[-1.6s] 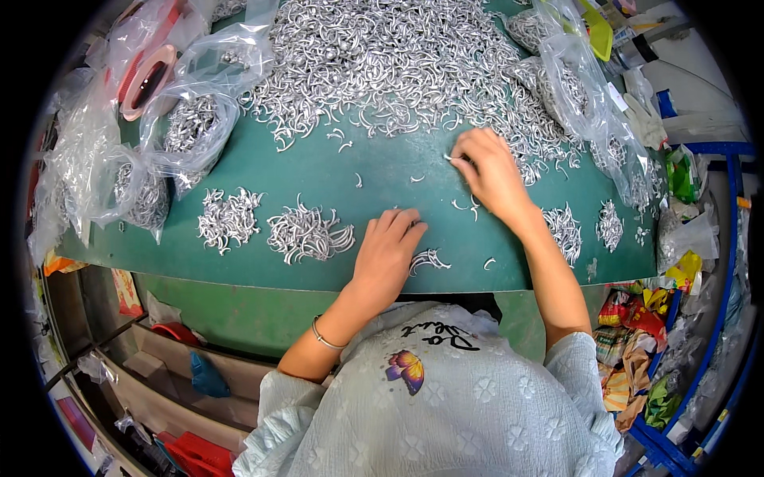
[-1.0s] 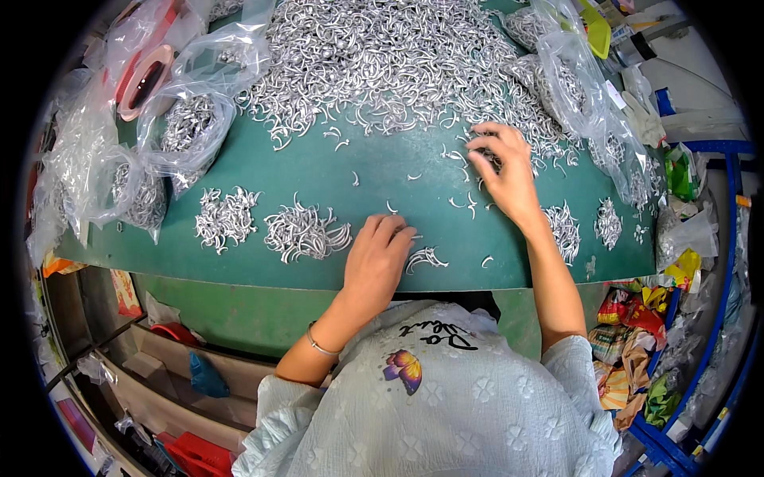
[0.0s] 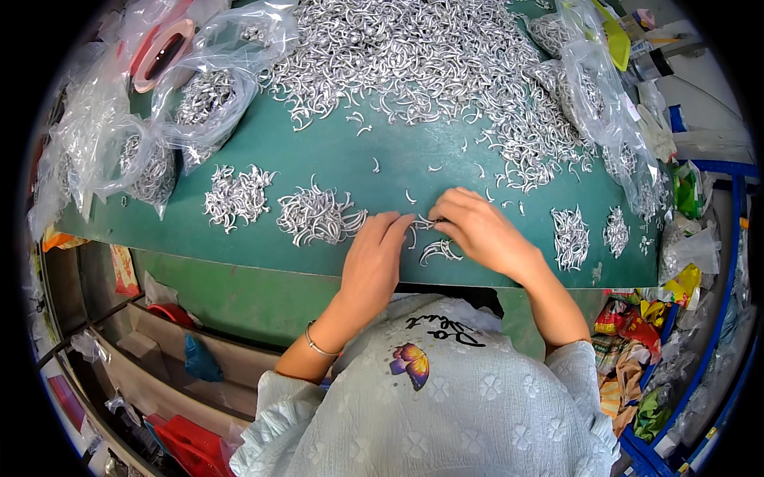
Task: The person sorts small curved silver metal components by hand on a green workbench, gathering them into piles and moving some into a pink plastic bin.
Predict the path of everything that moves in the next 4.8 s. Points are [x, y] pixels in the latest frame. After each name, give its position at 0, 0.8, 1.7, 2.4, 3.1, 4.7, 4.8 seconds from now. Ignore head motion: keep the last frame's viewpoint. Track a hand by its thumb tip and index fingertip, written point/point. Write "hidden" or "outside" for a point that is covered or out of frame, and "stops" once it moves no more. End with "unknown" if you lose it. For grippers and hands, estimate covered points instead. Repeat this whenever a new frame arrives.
small bunch of curved silver components: hidden hidden [381, 227] [367, 234] stops
left hand: [401, 241]/[411, 217] [418, 265]/[422, 241] [382, 239]/[389, 227] [416, 224]/[431, 196] [443, 218]/[453, 186] [444, 237]/[455, 222] [443, 236]/[455, 221]
right hand: [437, 227]/[436, 214] [449, 224]/[453, 209] [529, 240]/[541, 227] [503, 213]/[508, 199] [494, 193]/[505, 163] [530, 177]/[526, 166] [536, 174]/[528, 163]

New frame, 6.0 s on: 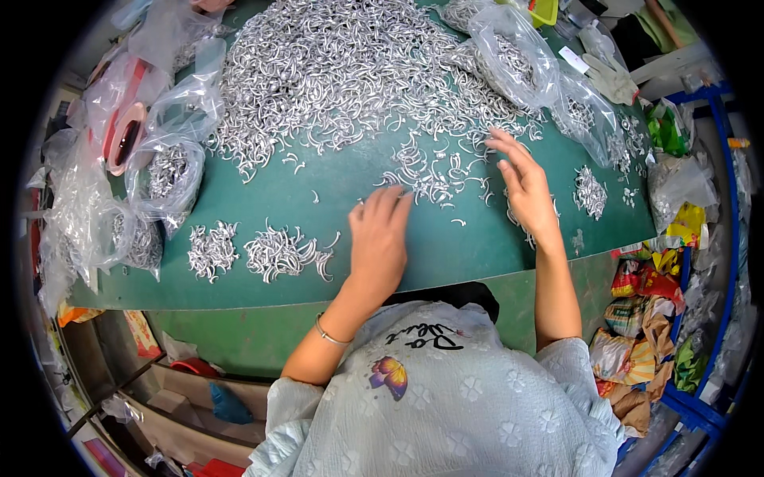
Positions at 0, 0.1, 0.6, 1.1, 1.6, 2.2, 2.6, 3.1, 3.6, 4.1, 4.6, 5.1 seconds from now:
left hand: [391, 225]/[408, 193] [401, 225]/[423, 189] [421, 245]/[438, 220] [420, 245]/[428, 221] [435, 261]/[440, 234] [424, 263]/[456, 245] [418, 254]/[434, 244] [421, 269]/[436, 257] [428, 266]/[434, 254] [434, 269]/[439, 261] [434, 267]/[445, 252] [434, 261]/[445, 251]
right hand: [496, 162]/[488, 141] [485, 175]/[483, 155] [480, 184]/[481, 171] [473, 207]/[470, 198] [447, 252]/[448, 240] [475, 191]/[476, 184] [452, 209]/[456, 194] [474, 215]/[479, 211] [464, 210]/[468, 206] [457, 236]/[463, 233] [329, 390]/[283, 374] [302, 445]/[268, 436]

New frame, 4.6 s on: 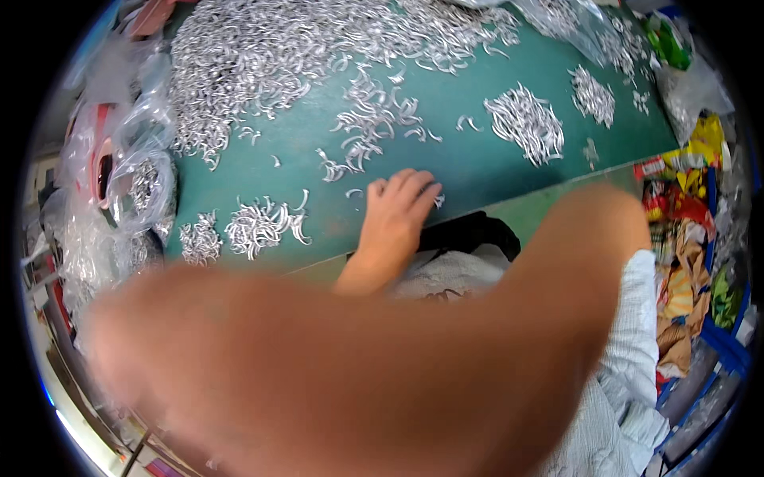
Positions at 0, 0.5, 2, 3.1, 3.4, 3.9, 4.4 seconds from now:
pinch of curved silver components: hidden hidden hidden [440, 101] [418, 105] hidden hidden
right hand: [266, 380]/[214, 366] [276, 436]/[240, 428] [290, 473]/[257, 462] [435, 114]/[442, 100] [437, 104]/[438, 97] [413, 120]/[416, 111] [443, 102]/[442, 92]

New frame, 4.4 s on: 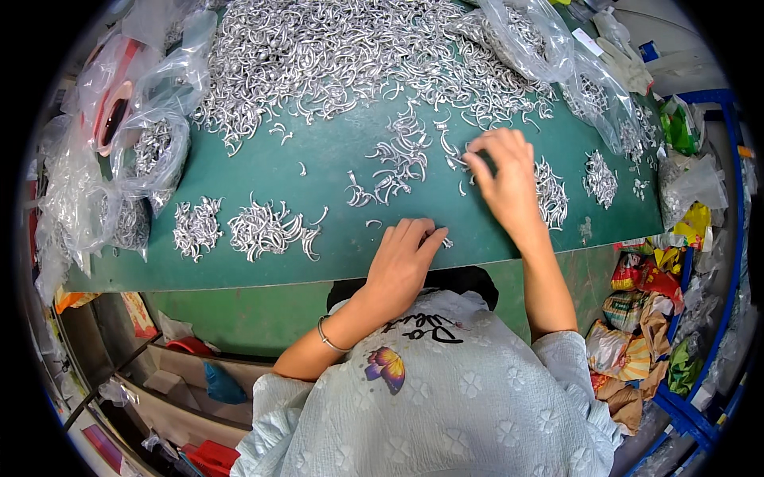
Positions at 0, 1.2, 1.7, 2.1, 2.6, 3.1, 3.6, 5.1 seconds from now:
left hand: [429, 251]/[444, 231] [433, 255]/[446, 229] [430, 258]/[441, 224] [419, 242]/[418, 231] [441, 255]/[450, 231] [436, 255]/[442, 234] [437, 254]/[441, 236] [423, 252]/[431, 234]
right hand: [471, 157]/[474, 148] [478, 166]/[486, 162] [473, 180]/[475, 169] [455, 156]/[458, 146] [457, 158]/[467, 148] [488, 172]/[494, 167] [472, 205]/[477, 201] [476, 168]/[465, 152]

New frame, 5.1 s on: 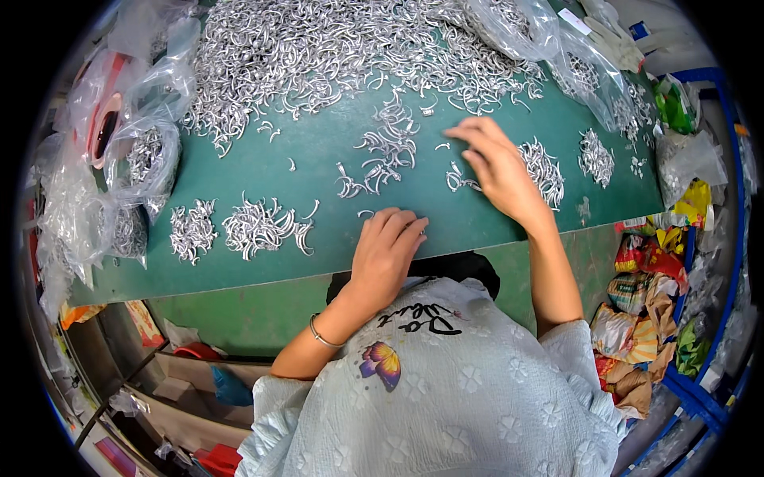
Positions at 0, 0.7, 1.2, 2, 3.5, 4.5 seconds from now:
small cluster of silver components: [460, 180] [462, 181] [457, 189] [453, 188] [408, 211] [408, 211]
left hand: [418, 241]/[425, 222] [416, 237]/[422, 219] [415, 250]/[421, 229] [416, 248]/[421, 230] [419, 257]/[424, 234] [407, 252]/[410, 235]
right hand: [465, 153]/[454, 137] [478, 192]/[476, 174] [451, 206]/[451, 177] [457, 194]/[458, 185] [374, 188]/[367, 183] [597, 164]/[601, 160]

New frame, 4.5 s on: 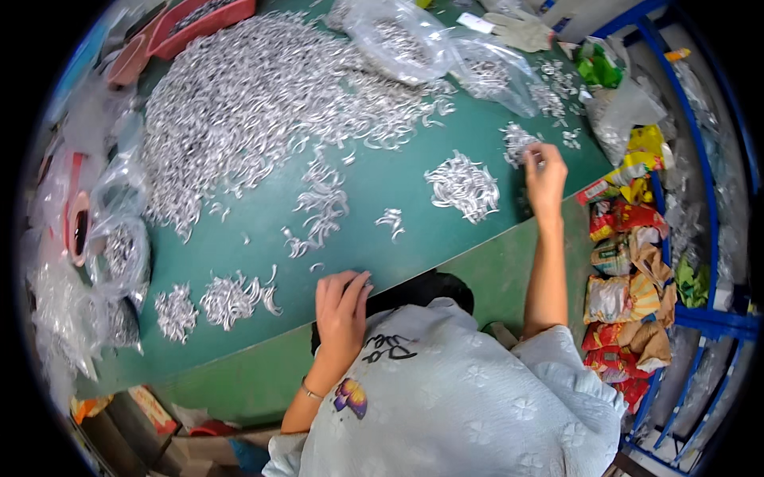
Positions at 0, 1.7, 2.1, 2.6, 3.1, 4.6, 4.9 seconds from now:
small cluster of silver components: [390, 222] [390, 222] [390, 222] [390, 222] [390, 222] [358, 244] [345, 238]
right hand: [526, 153]/[530, 147] [327, 218]/[306, 209] [323, 230]/[299, 230] [325, 255]/[311, 251] [330, 234]/[324, 231] [378, 275]/[337, 234] [367, 268]/[328, 256]

